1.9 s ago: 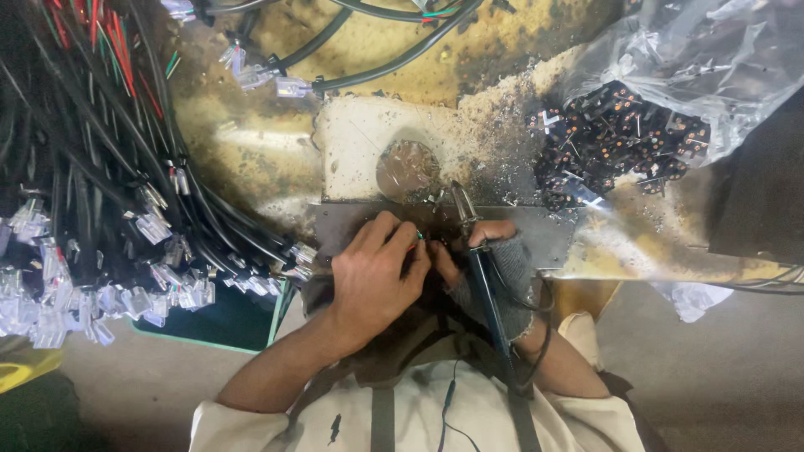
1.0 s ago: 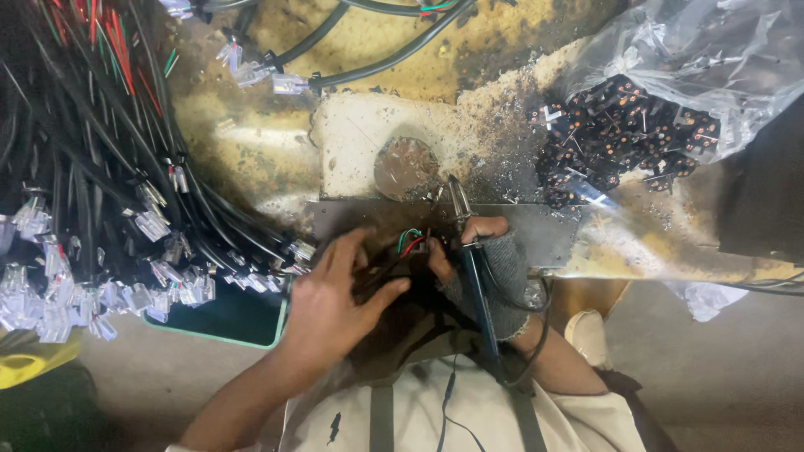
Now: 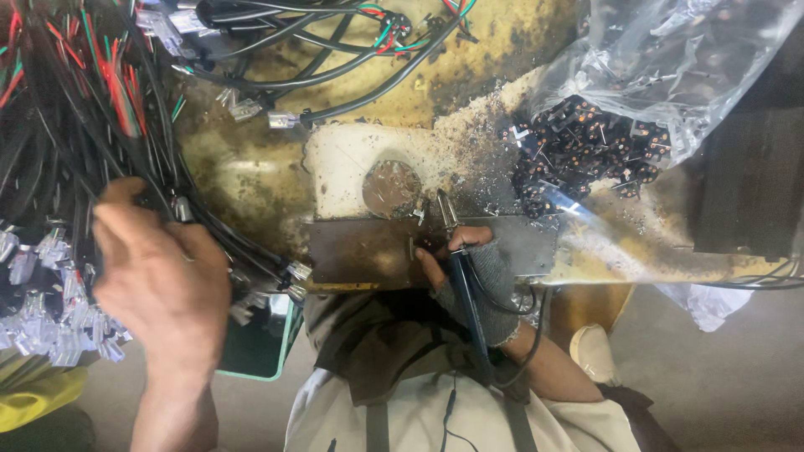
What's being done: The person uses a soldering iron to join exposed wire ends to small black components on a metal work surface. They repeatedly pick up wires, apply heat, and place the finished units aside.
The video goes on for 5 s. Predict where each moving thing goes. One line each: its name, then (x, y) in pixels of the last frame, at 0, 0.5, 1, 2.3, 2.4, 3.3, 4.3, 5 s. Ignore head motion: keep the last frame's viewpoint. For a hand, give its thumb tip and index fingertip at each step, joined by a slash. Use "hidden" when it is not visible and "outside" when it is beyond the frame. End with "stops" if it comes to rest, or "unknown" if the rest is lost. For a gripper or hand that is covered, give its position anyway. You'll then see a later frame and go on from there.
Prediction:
soldering iron with dark blue handle: (464, 279) (489, 275) (485, 278) (492, 272) (484, 276) (479, 290) (469, 297) (492, 328)
black cable with red and green wires: (126, 188) (431, 262) (405, 270) (414, 269) (402, 268) (361, 244) (392, 277) (401, 270)
left hand: (167, 239)/(138, 204) (420, 308)/(414, 299) (414, 275)/(410, 269) (422, 272)/(418, 260) (410, 259)/(403, 252) (378, 233)/(369, 232) (416, 272)/(405, 266) (418, 268)/(407, 261)
right hand: (422, 253)/(455, 241) (449, 246)/(476, 240) (430, 264)/(430, 260) (443, 274)/(473, 232) (434, 271)/(465, 241) (437, 263)/(466, 255) (434, 279)/(453, 260) (469, 296)/(479, 294)

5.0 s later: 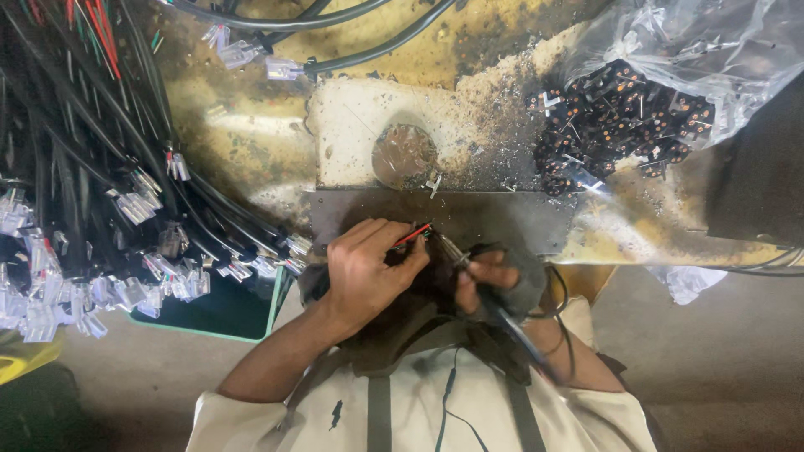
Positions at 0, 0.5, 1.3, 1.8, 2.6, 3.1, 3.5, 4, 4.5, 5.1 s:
soldering iron with dark blue handle: (491, 301) (496, 297) (495, 305) (508, 296) (464, 274) (497, 249) (497, 250) (491, 256) (469, 268) (461, 272)
black cable with red and green wires: (402, 241) (404, 240) (403, 241) (403, 242) (404, 241) (404, 235) (418, 231) (369, 222) (387, 246) (381, 257)
small black switch component: (428, 231) (428, 231) (428, 231) (428, 231) hidden hidden hidden (402, 218) (416, 238) (413, 230)
left hand: (420, 239)/(409, 231) (421, 237)/(411, 231) (424, 239)/(410, 235) (424, 237)/(410, 238) (424, 236)/(408, 238) (421, 237)/(407, 231) (424, 237)/(420, 226) (384, 200)/(376, 207) (402, 229)/(391, 235) (409, 254)/(401, 252)
right hand: (469, 268)/(481, 268) (479, 263)/(490, 263) (479, 278)/(487, 288) (475, 266)/(480, 268) (451, 275)/(465, 256) (434, 227)/(445, 224) (445, 222)/(482, 212) (435, 229)/(475, 215) (419, 248)/(451, 230) (421, 261)/(447, 255)

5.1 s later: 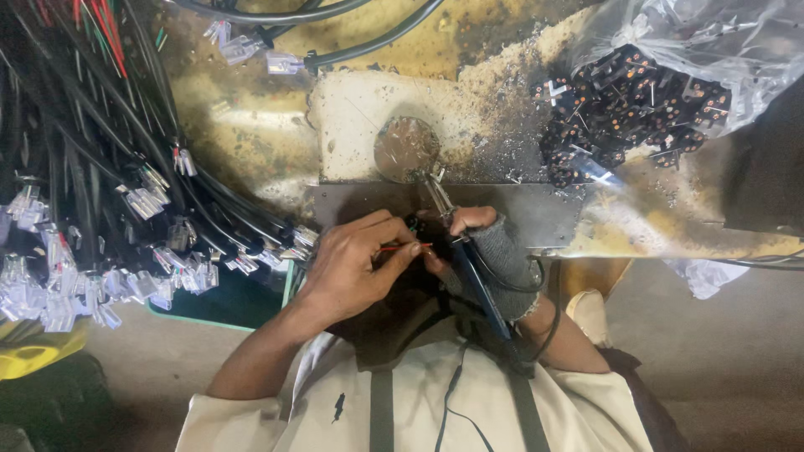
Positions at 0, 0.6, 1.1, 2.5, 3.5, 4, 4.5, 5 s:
soldering iron with dark blue handle: (467, 265) (500, 294) (499, 297) (518, 291) (537, 223) (493, 224) (539, 218) (494, 242)
black cable with red and green wires: (387, 250) (405, 239) (406, 240) (407, 237) (407, 233) (400, 230) (411, 229) (414, 233)
small black switch component: (416, 223) (424, 230) (426, 228) (426, 225) (426, 223) (420, 220) (430, 214) (431, 217)
small black switch component: hidden hidden hidden hidden hidden hidden (500, 195) (453, 217)
left hand: (415, 247)/(406, 246) (420, 232)/(404, 235) (420, 233)/(405, 236) (423, 230)/(406, 232) (424, 226)/(406, 232) (420, 223)/(400, 229) (428, 220)/(410, 226) (428, 225)/(413, 230)
right hand: (428, 254)/(454, 248) (458, 259)/(473, 250) (466, 264)/(476, 259) (488, 259)/(499, 254) (561, 173)/(536, 178) (509, 214)/(489, 187) (491, 199)/(515, 175) (449, 219)/(491, 201)

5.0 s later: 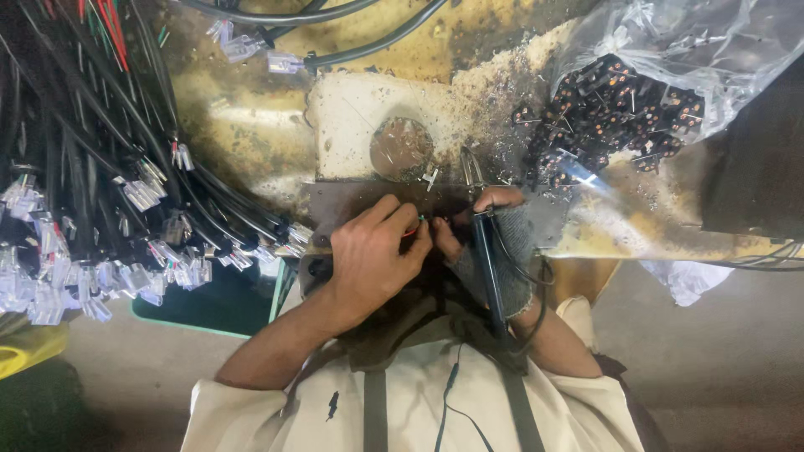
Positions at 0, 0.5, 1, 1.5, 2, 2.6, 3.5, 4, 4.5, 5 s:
soldering iron with dark blue handle: (485, 245) (486, 239) (482, 244) (510, 242) (506, 245) (494, 248) (503, 248) (490, 253) (468, 262) (492, 299)
black cable with red and green wires: (407, 235) (363, 235) hidden hidden hidden hidden hidden hidden hidden hidden
black cable with red and green wires: hidden hidden (55, 71) (431, 244) (421, 226) (423, 227) (420, 241) (409, 228) (388, 218) (407, 240)
small black switch component: (423, 220) (404, 222) hidden hidden hidden hidden hidden hidden hidden hidden
small black switch component: (445, 220) (433, 211) (427, 214) (422, 220) stops
left hand: (420, 228)/(405, 232) (356, 246)/(349, 228) (108, 125)/(94, 120) (407, 270)/(401, 268) (421, 229)/(418, 230) (422, 232)/(418, 219) (430, 244)/(431, 246) (407, 226)/(400, 218) (403, 213)/(394, 215) (422, 237)/(413, 233)
right hand: (441, 222)/(482, 205) (440, 222)/(480, 201) (440, 216)/(472, 211) (467, 216)/(513, 201) (457, 220)/(496, 204) (449, 221)/(488, 205) (447, 232)/(492, 209) (443, 230)/(461, 221) (426, 241)/(455, 224) (467, 263)/(484, 257)

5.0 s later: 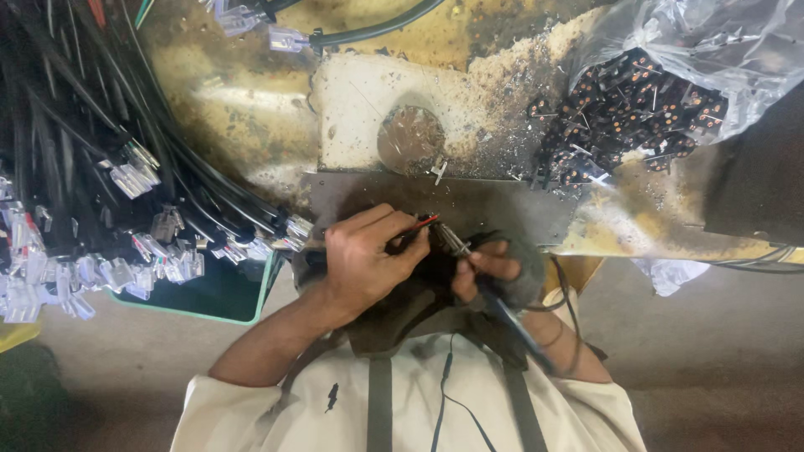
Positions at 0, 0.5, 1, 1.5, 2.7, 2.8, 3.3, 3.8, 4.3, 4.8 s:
soldering iron with dark blue handle: (490, 293) (509, 287) (490, 296) (500, 298) (488, 250) (492, 247) (489, 253) (461, 263) (468, 263) (501, 293)
black cable with red and green wires: (407, 231) (408, 227) (407, 226) (406, 225) (416, 221) (418, 219) (378, 196) (407, 217) (404, 227) (397, 230)
small black switch component: (427, 221) (427, 221) (427, 221) (427, 221) hidden hidden (414, 203) (423, 219) stops
left hand: (422, 229)/(413, 224) (424, 225)/(415, 219) (425, 224)/(415, 220) (425, 226)/(413, 224) (418, 226)/(415, 216) (417, 227)/(414, 218) (394, 177)/(379, 190) (408, 217)/(399, 221) (407, 228)/(394, 224) (416, 228)/(400, 230)
right hand: (466, 256)/(484, 251) (484, 256)/(502, 257) (495, 255)/(506, 248) (487, 258)/(502, 252) (439, 218)/(461, 213) (438, 217)/(474, 210) (438, 231)/(472, 221) (416, 236)/(447, 229) (427, 238)/(457, 219) (473, 246)/(477, 245)

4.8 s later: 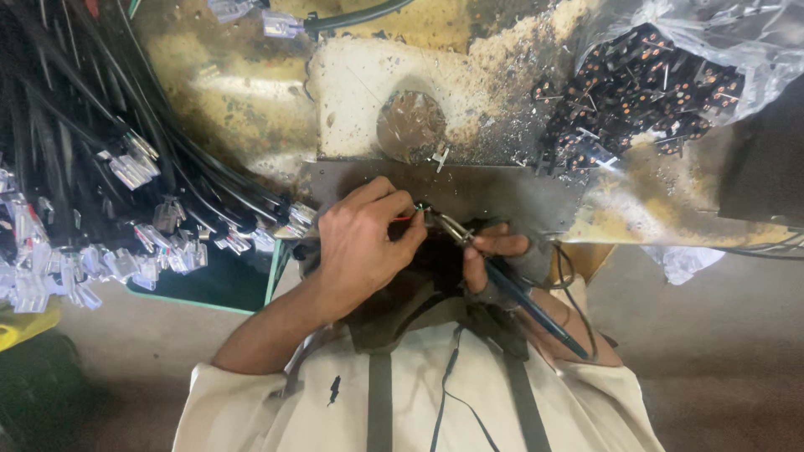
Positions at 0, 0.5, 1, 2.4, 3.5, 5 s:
soldering iron with dark blue handle: (507, 281) (491, 283) (499, 286) (564, 170) (547, 202) (492, 222)
black cable with red and green wires: (401, 218) (404, 218) (405, 216) (407, 213) (410, 211) outside
small black switch component: (423, 208) (424, 208) (424, 206) (426, 205) (429, 200) outside
small black switch component: hidden hidden hidden hidden (513, 177) (445, 182)
left hand: (420, 216)/(403, 218) (424, 215)/(407, 213) (423, 215)/(404, 213) (423, 210)/(406, 210) (427, 205)/(409, 208) (224, 86)/outside
right hand: (479, 234)/(482, 234) (478, 243)/(482, 245) (476, 237)/(488, 233) (589, 121)/(561, 125) (489, 180)/(540, 148) (443, 191)/(472, 184)

